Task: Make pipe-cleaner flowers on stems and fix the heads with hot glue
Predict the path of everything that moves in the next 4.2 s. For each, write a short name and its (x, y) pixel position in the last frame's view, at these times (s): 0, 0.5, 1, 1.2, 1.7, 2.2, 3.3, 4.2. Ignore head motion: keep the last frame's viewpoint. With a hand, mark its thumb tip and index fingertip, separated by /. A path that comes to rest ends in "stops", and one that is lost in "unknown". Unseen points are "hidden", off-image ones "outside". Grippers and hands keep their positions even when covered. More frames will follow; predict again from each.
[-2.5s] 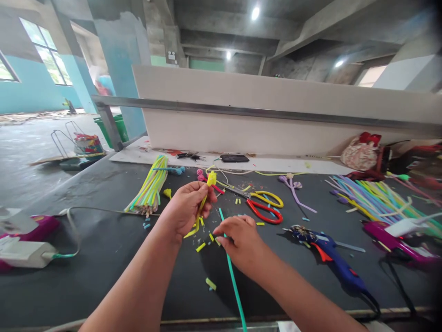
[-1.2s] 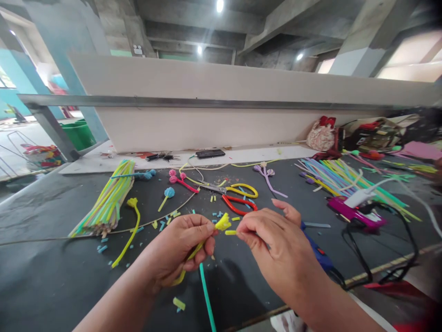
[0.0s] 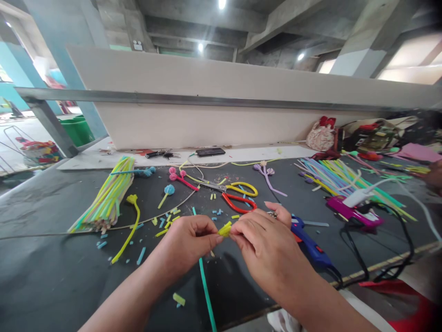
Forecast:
yellow pipe-cleaner flower with stem: (224, 230) (224, 231) (224, 233) (225, 230) (228, 229) (228, 231) (233, 227) (231, 232)
left hand: (222, 238)/(218, 246) (223, 236)/(219, 249) (224, 234)/(218, 248) (225, 229)/(215, 242) (226, 226)/(215, 242) (225, 232)/(217, 244) (218, 234)/(231, 231) (219, 242)/(233, 234)
right hand: (239, 228)/(235, 240) (235, 226)/(227, 223) (233, 227)/(227, 234) (240, 224)/(230, 208) (231, 239)/(223, 221) (225, 235)/(221, 224) (226, 228)/(224, 228) (232, 227)/(231, 233)

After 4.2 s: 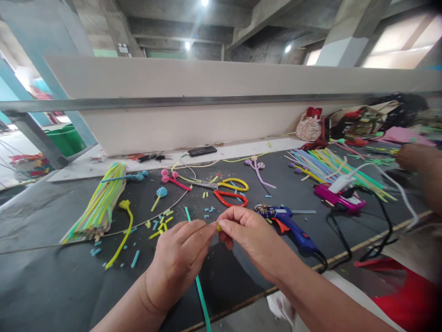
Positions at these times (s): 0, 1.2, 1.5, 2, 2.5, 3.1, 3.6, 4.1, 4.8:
yellow pipe-cleaner flower with stem: (218, 227) (220, 227) (218, 228) (218, 228) (218, 226) (215, 221) (191, 182) (214, 211) (218, 221)
left hand: (207, 237)/(219, 229) (214, 232)/(215, 242) (213, 230)/(212, 241) (216, 230)/(212, 239) (217, 227)/(215, 230) (212, 223)/(209, 230) (193, 185)/(196, 196) (205, 215)/(210, 227) (211, 228)/(217, 230)
right hand: (219, 222)/(218, 227) (225, 227)/(219, 224) (222, 233)/(216, 219) (219, 229)/(214, 222) (219, 229)/(214, 223) (219, 229)/(213, 203) (239, 199)/(232, 193) (215, 219)/(213, 203) (215, 222)/(214, 221)

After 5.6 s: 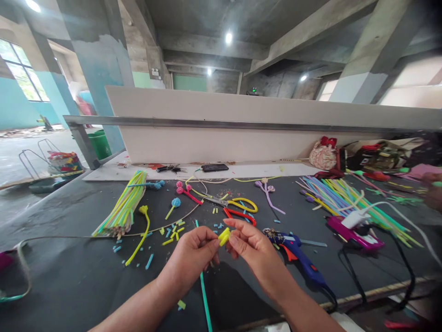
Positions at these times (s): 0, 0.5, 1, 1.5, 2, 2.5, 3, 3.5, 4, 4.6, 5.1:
yellow pipe-cleaner flower with stem: (224, 237) (215, 229) (211, 215) (208, 219) (219, 226) (217, 223) (215, 221) (216, 222) (214, 220) (219, 230) (223, 236)
blue hot glue gun: (294, 248) (294, 248) (289, 243) (285, 241) (290, 230) (274, 240) (268, 245) (272, 241) (288, 229) (291, 240) (295, 251)
short yellow pipe-cleaner piece: hidden (225, 255) (225, 255) (225, 255) (225, 255) (225, 255) (225, 255) (225, 255) (225, 255) (225, 255) (233, 233)
left hand: (222, 240)/(219, 249) (216, 231)/(213, 237) (207, 217)/(214, 219) (211, 229)/(207, 230) (219, 234)/(219, 228) (220, 230)/(217, 228) (217, 229)/(215, 227) (219, 229)/(215, 228) (214, 229)/(211, 232) (217, 234)/(215, 241) (222, 240)/(217, 249)
right hand: (227, 235)/(223, 222) (226, 256)/(216, 242) (289, 241)/(303, 253) (292, 245)/(294, 247) (279, 250)/(265, 242) (267, 251)/(258, 225) (257, 255)/(254, 231) (260, 249)/(259, 229) (284, 235)/(278, 240) (263, 241)/(256, 242) (239, 237)/(235, 242)

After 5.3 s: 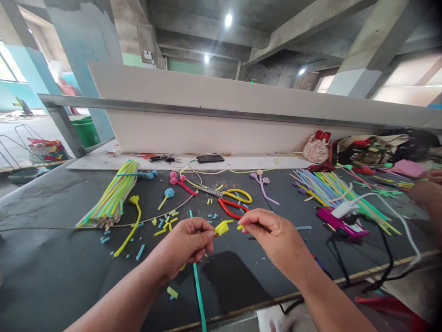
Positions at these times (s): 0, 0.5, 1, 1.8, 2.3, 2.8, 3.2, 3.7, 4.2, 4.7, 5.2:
yellow pipe-cleaner flower with stem: (221, 229) (223, 234) (224, 236) (222, 240) (221, 238) (221, 238) (221, 239) (213, 217) (225, 222) (233, 219) (222, 226)
short yellow pipe-cleaner piece: (240, 228) (226, 238) (226, 239) hidden hidden hidden hidden hidden hidden hidden hidden
left hand: (219, 231)/(214, 240) (221, 236)/(216, 243) (221, 240)/(219, 246) (225, 239)/(214, 247) (221, 240)/(213, 247) (221, 241)/(213, 248) (218, 237)/(212, 245) (214, 227)/(216, 233) (210, 234)/(216, 241) (203, 219)/(209, 224) (215, 224)/(212, 230)
right hand: (245, 222)/(240, 224) (234, 231)/(235, 241) (233, 232)/(234, 241) (233, 237)/(234, 247) (231, 238)/(225, 229) (231, 239)/(224, 232) (233, 230)/(226, 224) (236, 222)/(230, 227) (218, 231)/(219, 232) (228, 226)/(226, 227) (220, 231)/(219, 243)

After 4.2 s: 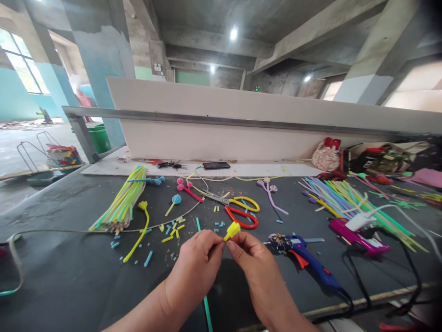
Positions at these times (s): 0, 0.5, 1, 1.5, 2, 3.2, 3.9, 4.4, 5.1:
yellow pipe-cleaner flower with stem: (232, 231) (241, 230) (230, 236) (230, 234) (221, 214) (213, 214) (218, 218) stops
blue hot glue gun: (300, 251) (300, 251) (300, 251) (300, 251) (300, 251) (301, 226) (287, 239) (278, 239) (275, 240)
left hand: (217, 244)/(224, 252) (211, 228)/(216, 234) (223, 233)/(219, 240) (228, 240)/(231, 244) (227, 221)/(225, 228) (212, 223)/(212, 228) (215, 227)/(215, 233) stops
right hand: (226, 241)/(226, 242) (236, 236)/(234, 237) (228, 241)/(227, 254) (229, 241)/(228, 257) (255, 227)/(250, 229) (303, 238)/(301, 225) (267, 247)/(270, 240) (261, 246)/(264, 236) (260, 248)/(261, 238)

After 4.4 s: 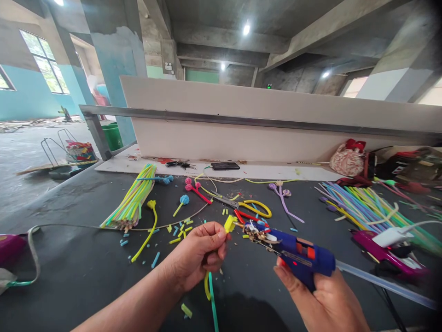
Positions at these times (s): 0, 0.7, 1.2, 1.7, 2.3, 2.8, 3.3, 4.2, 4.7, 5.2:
yellow pipe-cleaner flower with stem: (229, 225) (229, 225) (241, 241) outside (121, 291) (181, 282) (210, 280) (211, 288) (211, 294) (211, 300)
blue hot glue gun: (298, 255) (294, 254) (285, 258) (278, 262) (306, 281) stops
short yellow pipe-cleaner piece: hidden hidden hidden hidden hidden (209, 245) (225, 282) (216, 293) (215, 297) hidden
left hand: (227, 233)/(226, 241) (227, 233)/(224, 241) (234, 247)/(233, 255) (237, 331)/outside (111, 302)/(115, 314) (179, 293)/(173, 307) (203, 292)/(199, 308) (207, 297)/(197, 317) (210, 305)/(202, 320) (210, 310)/(202, 321)

